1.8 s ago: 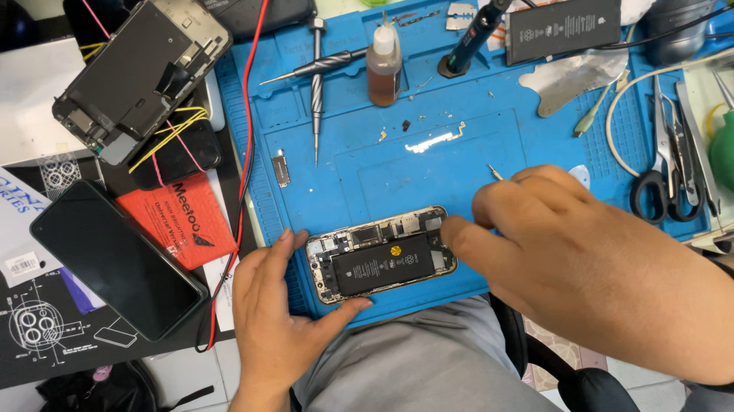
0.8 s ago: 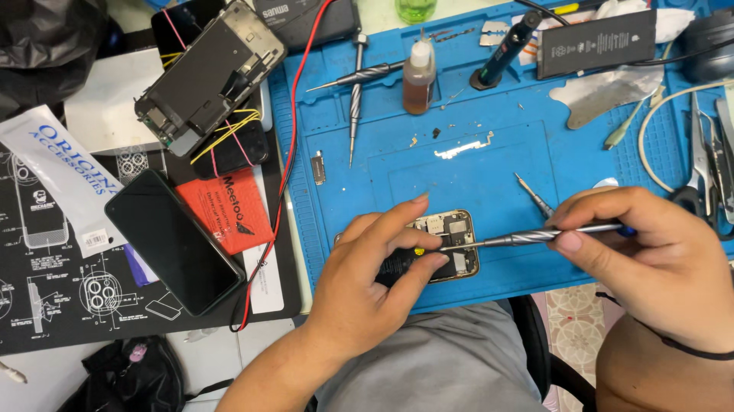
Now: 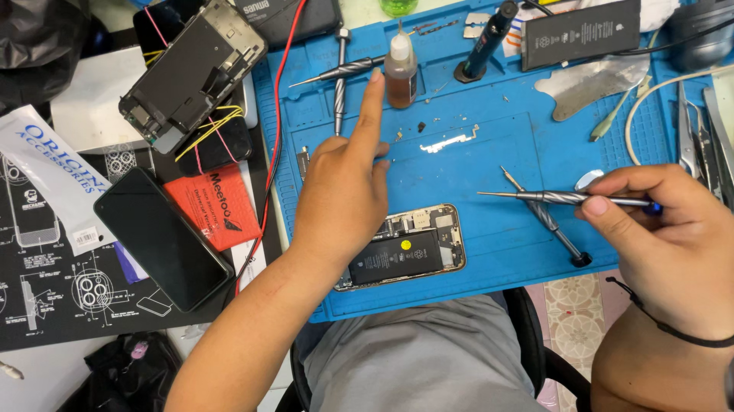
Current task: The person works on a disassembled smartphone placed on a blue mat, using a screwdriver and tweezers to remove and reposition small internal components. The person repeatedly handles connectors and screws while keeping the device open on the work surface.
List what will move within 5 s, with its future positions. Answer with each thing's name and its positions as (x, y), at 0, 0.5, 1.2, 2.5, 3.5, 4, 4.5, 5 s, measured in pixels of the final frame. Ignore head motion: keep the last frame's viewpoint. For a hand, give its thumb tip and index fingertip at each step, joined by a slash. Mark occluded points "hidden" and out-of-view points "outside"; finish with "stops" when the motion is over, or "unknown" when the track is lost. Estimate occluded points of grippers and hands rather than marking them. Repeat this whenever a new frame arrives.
silver precision screwdriver with blue cap: (568, 198) (487, 249) (463, 247) (471, 241) (526, 236) (599, 226) (580, 225) (550, 255)
left hand: (382, 168)/(375, 78) (366, 301)/(273, 216) (367, 294)/(281, 219) (367, 292)/(283, 219) (400, 236)/(375, 157) (394, 159)/(393, 76) (396, 156)/(396, 95) (361, 226)/(334, 178)
right hand: (589, 206)/(597, 187) (517, 264)/(521, 248) (501, 283)/(501, 261) (502, 286)/(456, 241) (553, 246)/(555, 221) (631, 234)/(642, 226) (612, 236)/(624, 220) (575, 265)/(587, 243)

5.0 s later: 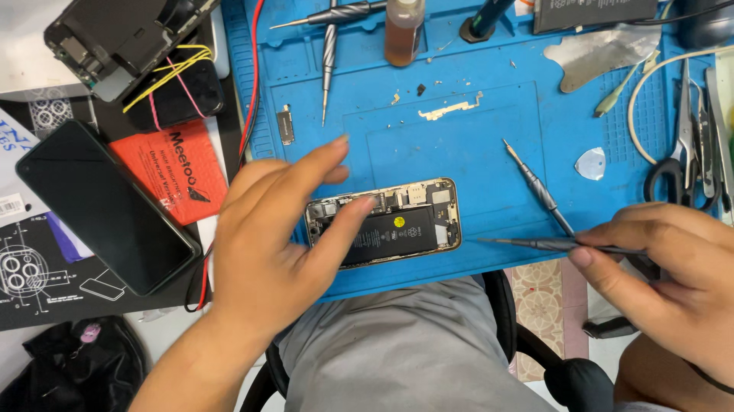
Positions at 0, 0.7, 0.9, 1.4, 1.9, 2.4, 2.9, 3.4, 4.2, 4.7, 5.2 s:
silver precision screwdriver with blue cap: (564, 245) (571, 188) (568, 189) (574, 199) stops
left hand: (362, 206)/(335, 148) (349, 286)/(287, 203) (349, 282)/(281, 198) stops
right hand: (578, 254)/(593, 232) (578, 211)/(598, 207) (564, 208)/(584, 203) (481, 232)/(483, 198) (445, 223)/(435, 189) (444, 219)/(433, 195) (449, 218)/(424, 196) (446, 223)/(424, 204) (445, 223)/(426, 201) (454, 216)/(429, 203) (450, 211)/(436, 209)

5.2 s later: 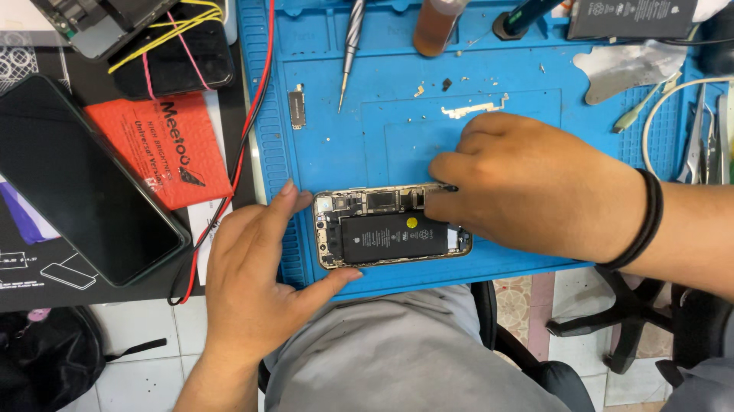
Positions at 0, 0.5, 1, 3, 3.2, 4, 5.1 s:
curved metal tweezers: (711, 152) (711, 152) (711, 152) hidden (723, 235) (534, 259) (523, 264)
left hand: (352, 273)/(287, 181) (352, 273)/(287, 182) (359, 277)/(299, 182) (356, 273)/(305, 176) (360, 274)/(311, 177) (365, 277)/(317, 183) (362, 280)/(318, 187)
right hand: (471, 209)/(457, 206) (471, 211)/(464, 201) (470, 265)/(470, 240) outside (676, 272)/(690, 255) (487, 275)/(498, 253) (484, 268)/(494, 263)

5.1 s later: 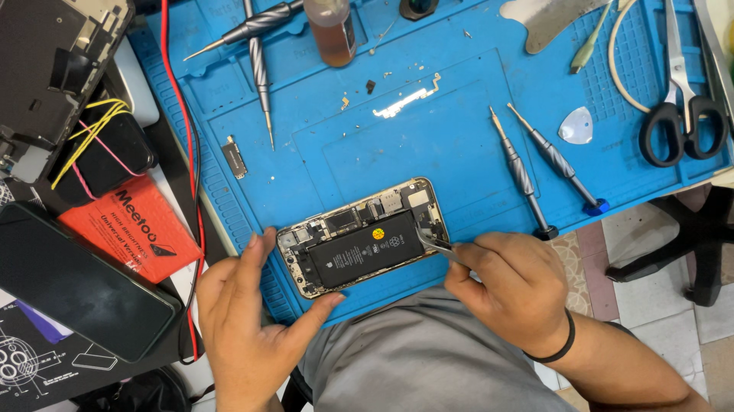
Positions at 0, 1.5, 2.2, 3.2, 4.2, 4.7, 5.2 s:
silver precision screwdriver with blue cap: (557, 159) (557, 159) (557, 159) (557, 159) (561, 168) (470, 170) (452, 172)
curved metal tweezers: (454, 255) (503, 178) (422, 151) (476, 194) (481, 209) stops
right hand: (459, 254)/(462, 248) (491, 197)/(500, 170) (422, 173)/(425, 160) (481, 225)/(485, 188) (597, 178)/(592, 145) (501, 174)/(496, 154) (487, 205)/(474, 184)

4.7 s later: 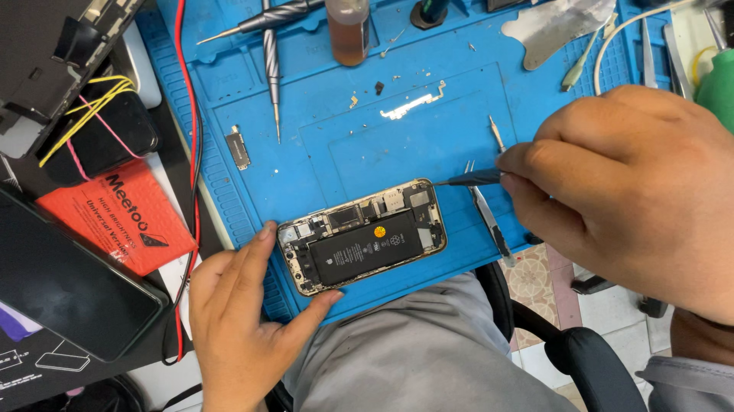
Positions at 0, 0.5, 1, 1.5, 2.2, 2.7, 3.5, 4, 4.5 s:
silver precision screwdriver with blue cap: (487, 177) (469, 181) (453, 184) (453, 185) (558, 194) (523, 185) (627, 173) (603, 221) (603, 221)
left hand: (335, 295)/(266, 227) (335, 294)/(265, 227) (337, 294)/(264, 228) (337, 295)/(266, 226) (363, 284)/(332, 239) (365, 206)/(340, 121) (337, 229)/(282, 147) (359, 289)/(286, 213) (355, 284)/(283, 210)
right hand: (516, 182)/(514, 163) (501, 212)/(493, 191) (497, 201)/(463, 162) (503, 208)/(464, 177) (577, 198)/(582, 172) (544, 193)/(546, 166) (631, 189)/(647, 174) (554, 190)/(570, 171) (429, 221)/(420, 187)

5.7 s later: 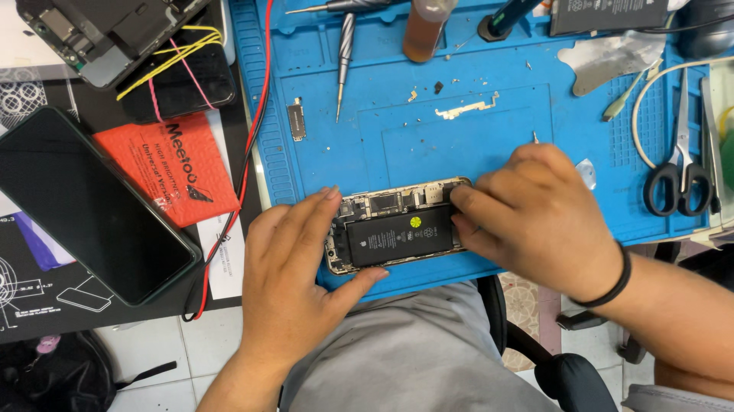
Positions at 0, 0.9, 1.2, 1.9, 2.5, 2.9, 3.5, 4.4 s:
right hand: (461, 224)/(456, 197) (474, 217)/(449, 203) (465, 210)/(425, 202) (465, 235)/(444, 211) (458, 229)/(424, 196) (453, 229)/(427, 194) (457, 229)/(438, 194) (476, 184)/(435, 184)

